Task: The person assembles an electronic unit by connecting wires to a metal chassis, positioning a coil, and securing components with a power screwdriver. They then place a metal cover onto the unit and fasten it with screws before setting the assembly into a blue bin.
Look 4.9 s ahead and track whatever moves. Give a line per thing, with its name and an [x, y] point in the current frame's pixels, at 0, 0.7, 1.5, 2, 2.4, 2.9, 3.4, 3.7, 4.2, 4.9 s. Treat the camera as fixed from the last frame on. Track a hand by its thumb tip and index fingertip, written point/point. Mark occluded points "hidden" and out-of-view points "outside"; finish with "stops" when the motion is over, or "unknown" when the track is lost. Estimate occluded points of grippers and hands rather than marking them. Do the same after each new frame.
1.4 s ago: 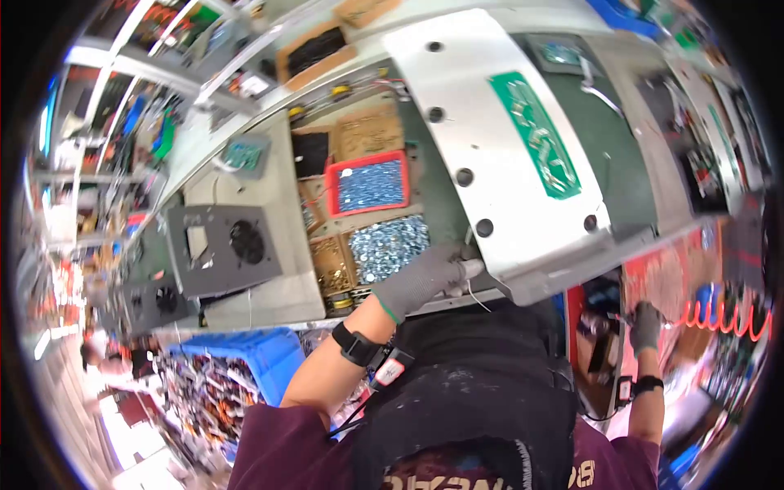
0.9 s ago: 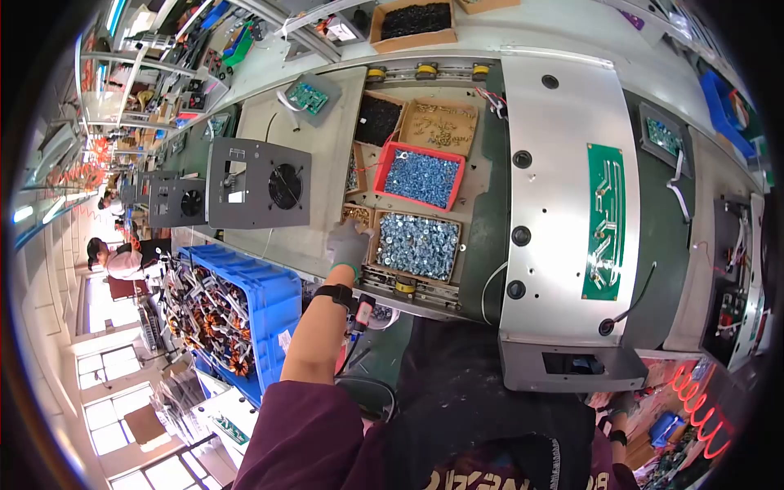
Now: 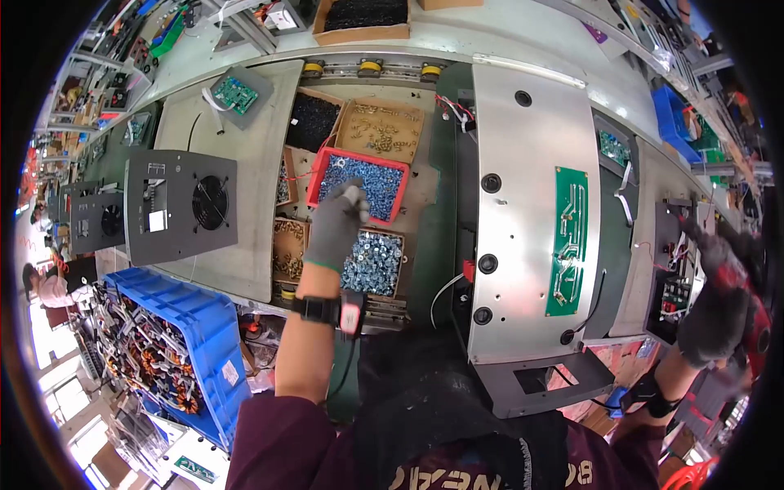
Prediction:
red pneumatic screwdriver: [728, 279] [679, 287] [674, 319] [675, 315] [676, 314] [684, 307] [622, 274] [608, 270] [600, 265] [591, 270]
small bluish screw: hidden hidden hidden hidden hidden [537, 212] [512, 243] stops
left hand: [357, 189]/[363, 181] [509, 200]/[528, 235] [515, 202]/[538, 234] [514, 197]/[530, 230] [517, 199]/[529, 232] [485, 227]/[484, 242] [483, 277]/[467, 285] [484, 278]/[467, 285] [483, 278]/[467, 282] [443, 256]/[457, 253]
right hand: [745, 296]/[746, 254] [666, 339]/[696, 254] [642, 378]/[686, 303] [651, 369]/[694, 297] [655, 361]/[696, 293] [674, 349]/[704, 283] [575, 286]/[600, 241] [562, 274]/[583, 240] [555, 271]/[578, 228] [547, 274]/[558, 228]

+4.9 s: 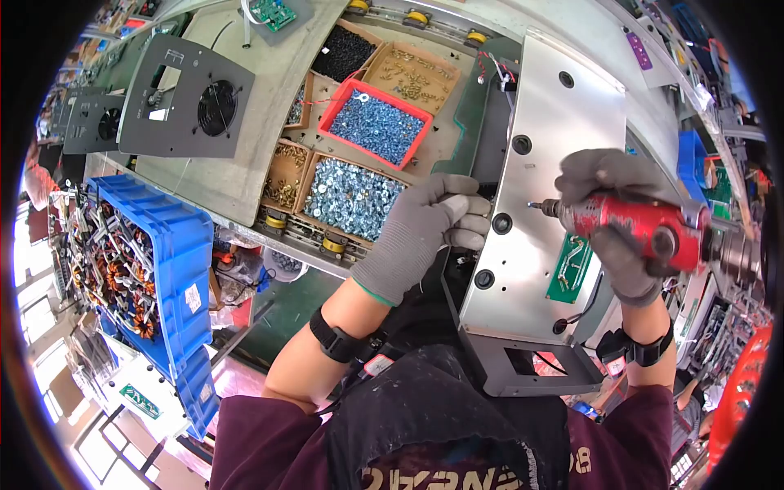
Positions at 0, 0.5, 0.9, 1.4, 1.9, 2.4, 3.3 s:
red pneumatic screwdriver: [637, 228] [676, 300] [649, 352] [596, 357] [589, 375] [701, 372] hidden
white cable: [446, 261] [450, 257] [452, 255] [455, 252] [445, 255] [417, 254] [455, 228]
left hand: [464, 197]/[478, 200] [515, 190]/[526, 228] [500, 218]/[503, 266] [449, 255]/[449, 270] [420, 265]/[434, 257] [376, 243]/[372, 245] [420, 228]/[424, 225]
right hand: [593, 222]/[609, 178] [655, 338]/[701, 259] [599, 385]/[644, 328] [536, 364]/[542, 340] [525, 384]/[536, 365] [712, 433]/[738, 390] [573, 367]/[580, 365]

